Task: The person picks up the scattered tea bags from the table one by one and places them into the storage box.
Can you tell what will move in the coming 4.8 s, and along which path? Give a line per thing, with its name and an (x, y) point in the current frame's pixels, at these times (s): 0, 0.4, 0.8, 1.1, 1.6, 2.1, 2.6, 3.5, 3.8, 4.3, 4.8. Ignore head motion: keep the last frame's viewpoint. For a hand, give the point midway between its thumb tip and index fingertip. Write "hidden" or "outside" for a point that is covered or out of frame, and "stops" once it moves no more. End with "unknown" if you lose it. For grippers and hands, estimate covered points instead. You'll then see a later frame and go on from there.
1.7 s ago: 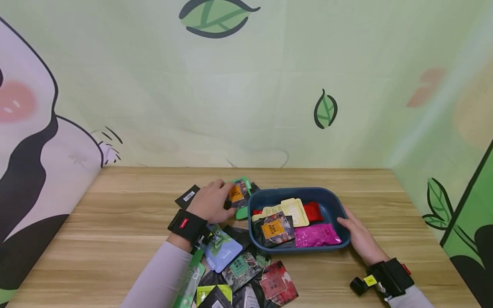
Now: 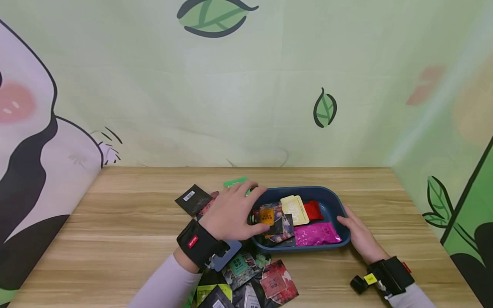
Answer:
black tea bag with barcode: (193, 200) (193, 200) (199, 198) (202, 197) (201, 196) (200, 195) (199, 190) (237, 200) (257, 206) (269, 220) (269, 220)
left hand: (264, 202) (249, 192) (225, 183) (212, 186) (203, 190) (202, 190) (198, 192) unknown

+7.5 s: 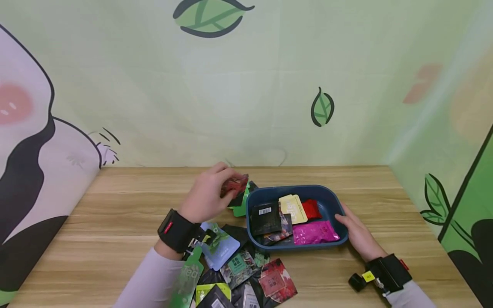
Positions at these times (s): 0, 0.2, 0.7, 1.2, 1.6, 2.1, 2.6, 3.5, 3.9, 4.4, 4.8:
dark tea bag with red label: (235, 187) (251, 196) (272, 208) (268, 217) stops
light blue pouch: (220, 247) (220, 247) (220, 247) (220, 247) (220, 247) (220, 247) (218, 246) (220, 239) (219, 228) (258, 215) (302, 216)
left hand: (239, 183) (254, 192) (272, 205) (271, 200) (258, 200) (225, 223) (225, 236) (224, 231) (224, 220) (258, 209) (297, 211)

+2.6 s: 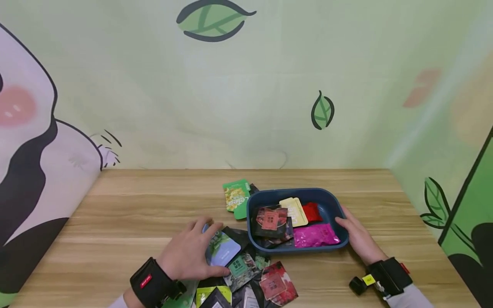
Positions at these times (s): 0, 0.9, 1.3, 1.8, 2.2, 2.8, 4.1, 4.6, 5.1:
light blue pouch: (220, 247) (222, 241) (221, 230) (259, 217) (303, 218) (320, 223) stops
light green pouch with white flowers: (184, 294) (184, 294) (184, 294) (184, 294) (184, 294) (184, 294) (184, 294) (181, 284) (184, 280)
left hand: (226, 238) (225, 233) (225, 222) (259, 211) (297, 213) (325, 212) (207, 245) (198, 276) (197, 277)

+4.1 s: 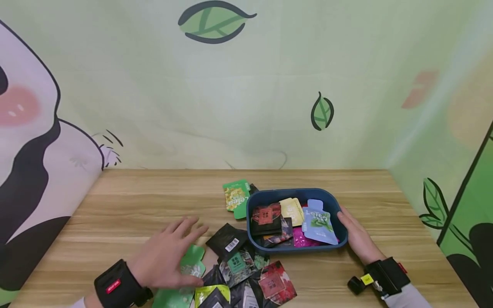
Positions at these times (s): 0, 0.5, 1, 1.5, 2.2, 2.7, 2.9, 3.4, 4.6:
light green pouch with white flowers: (183, 277) (186, 277) (187, 275) (185, 270) (201, 247) (258, 218) (277, 214) (285, 207) (279, 209)
left hand: (207, 244) (198, 275) (197, 276) (192, 267) (206, 243) (252, 219) (268, 214) (278, 205) (276, 203)

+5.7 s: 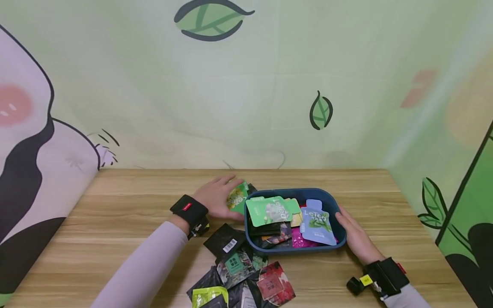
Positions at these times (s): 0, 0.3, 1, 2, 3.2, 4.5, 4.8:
green pouch with yellow flowers: (238, 198) (240, 199) (232, 197) (226, 191) (311, 207) (300, 210) (300, 210)
left hand: (242, 194) (244, 197) (238, 198) (226, 189) (303, 203) (229, 231) (225, 236)

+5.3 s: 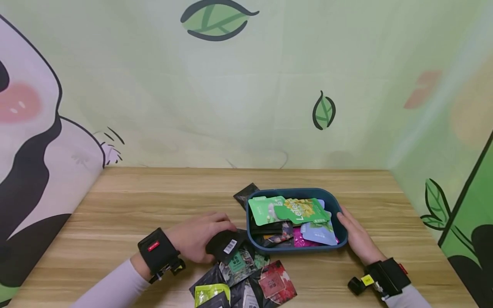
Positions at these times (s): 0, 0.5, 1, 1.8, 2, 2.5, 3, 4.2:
black tea bag with barcode: (225, 245) (225, 234) (258, 224) (277, 228) stops
dark tea bag with green label: (238, 266) (238, 266) (238, 266) (238, 266) (238, 266) (238, 266) (236, 261) (225, 236)
left hand: (226, 237) (226, 229) (255, 219) (273, 221) (276, 221) (263, 222) (243, 245) (230, 228)

